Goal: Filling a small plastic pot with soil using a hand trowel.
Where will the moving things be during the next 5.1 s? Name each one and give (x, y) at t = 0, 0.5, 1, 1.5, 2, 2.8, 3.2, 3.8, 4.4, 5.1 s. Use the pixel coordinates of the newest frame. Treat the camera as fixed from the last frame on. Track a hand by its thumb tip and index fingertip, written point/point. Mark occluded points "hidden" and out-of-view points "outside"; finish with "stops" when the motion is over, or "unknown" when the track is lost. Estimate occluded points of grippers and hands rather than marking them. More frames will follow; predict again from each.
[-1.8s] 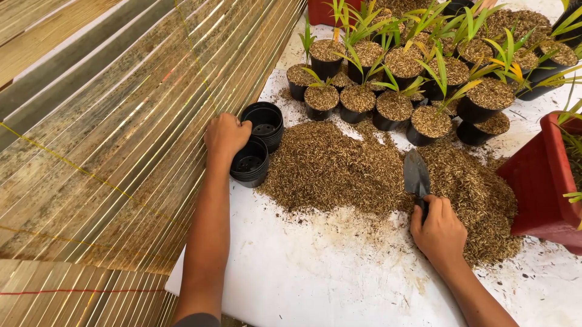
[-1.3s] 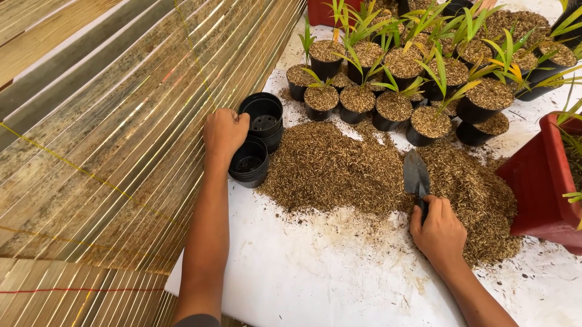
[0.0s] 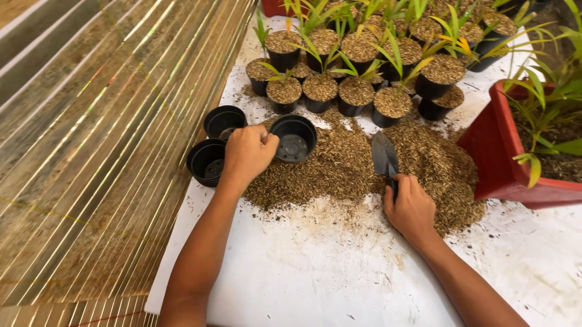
small black plastic pot: (292, 139) (347, 202) (352, 203) (353, 202) (353, 191) (348, 187) stops
black hand trowel: (387, 162) (388, 164) (388, 163) (388, 163) (389, 164) (428, 209) (400, 197) (399, 182) (401, 194) (402, 189)
left hand: (271, 139)/(266, 151) (328, 193)/(316, 201) (351, 241)/(350, 174) (354, 231)/(357, 181) (356, 217)/(348, 173) (357, 213)/(340, 164) stops
right hand: (387, 187)/(395, 180) (388, 188)/(395, 181) (387, 189)/(395, 180) (386, 188)/(395, 179) (397, 187)/(405, 175) (449, 219)/(458, 229) (412, 212)/(414, 209) (419, 205)/(421, 190) (413, 209)/(410, 203) (420, 206)/(417, 195)

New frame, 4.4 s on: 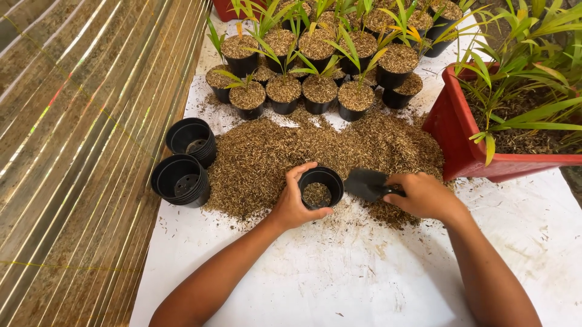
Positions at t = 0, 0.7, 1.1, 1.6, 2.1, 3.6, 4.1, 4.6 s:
black hand trowel: (374, 185) (373, 180) (394, 170) (396, 192) (373, 187) (396, 180) (377, 179) (371, 176)
right hand: (387, 199)/(384, 192) (391, 195)/(387, 184) (411, 185)/(412, 173) (420, 203)/(417, 192) (394, 194)/(390, 186) (414, 191)/(414, 178) (397, 187)/(393, 180) (391, 189)/(387, 177)

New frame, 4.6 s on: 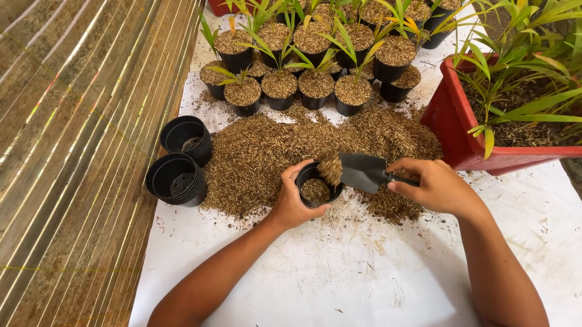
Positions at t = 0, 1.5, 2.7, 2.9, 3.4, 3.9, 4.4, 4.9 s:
black hand trowel: (369, 173) (370, 169) (372, 172) (371, 158) (377, 131) (344, 157) (339, 168) (342, 159)
right hand: (389, 185)/(385, 173) (392, 182)/(391, 170) (399, 185)/(389, 173) (393, 178)/(392, 165) (365, 143)/(365, 133) (336, 153)/(358, 176) (327, 163)/(342, 182) (331, 155)/(337, 168)

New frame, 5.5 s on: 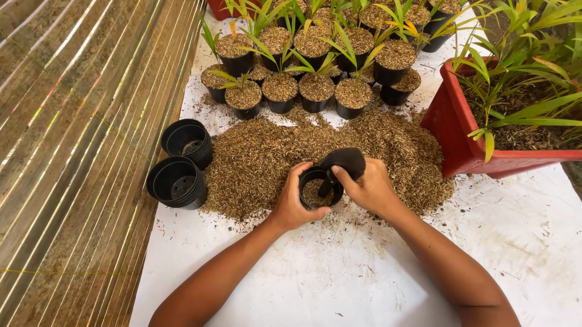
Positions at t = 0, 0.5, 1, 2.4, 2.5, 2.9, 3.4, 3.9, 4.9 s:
black hand trowel: (340, 169) (332, 172) (337, 168) (391, 170) (385, 171) (369, 172) (376, 168) (372, 185) (385, 173)
right hand: (331, 163)/(337, 178) (325, 170)/(322, 173) (332, 168)/(328, 168) (412, 185)/(407, 172) (404, 186)/(401, 173) (386, 185)/(384, 174) (402, 184)/(395, 168) (394, 194)/(386, 185) (409, 186)/(401, 173)

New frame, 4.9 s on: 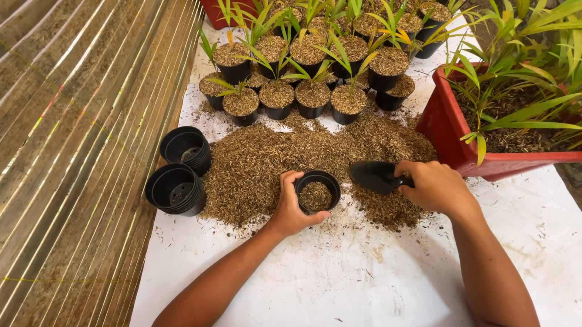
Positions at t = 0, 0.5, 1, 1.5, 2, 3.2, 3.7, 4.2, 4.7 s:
black hand trowel: (381, 177) (366, 177) (366, 162) (362, 140) (335, 173) (337, 169) (339, 172) (333, 179) (326, 180)
right hand: (405, 190)/(397, 177) (386, 185)/(379, 176) (392, 183)/(386, 170) (345, 153)/(349, 144) (329, 174)/(324, 171) (333, 167)/(328, 167) (332, 167)/(335, 180) (322, 177)/(330, 191) (321, 179)/(318, 182)

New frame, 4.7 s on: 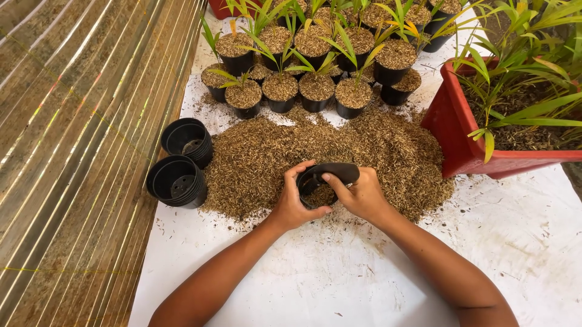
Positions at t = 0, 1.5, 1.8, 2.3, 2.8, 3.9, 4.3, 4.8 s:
black hand trowel: (330, 174) (382, 149) (368, 169) (366, 172) (374, 164) (373, 162) (370, 156) (368, 181)
right hand: (325, 174)/(321, 176) (404, 169)/(404, 150) (390, 181)/(385, 166) (387, 181)/(381, 170) (400, 175)/(391, 163) (398, 171)/(390, 164) (398, 173)/(389, 160) (392, 186)/(381, 180)

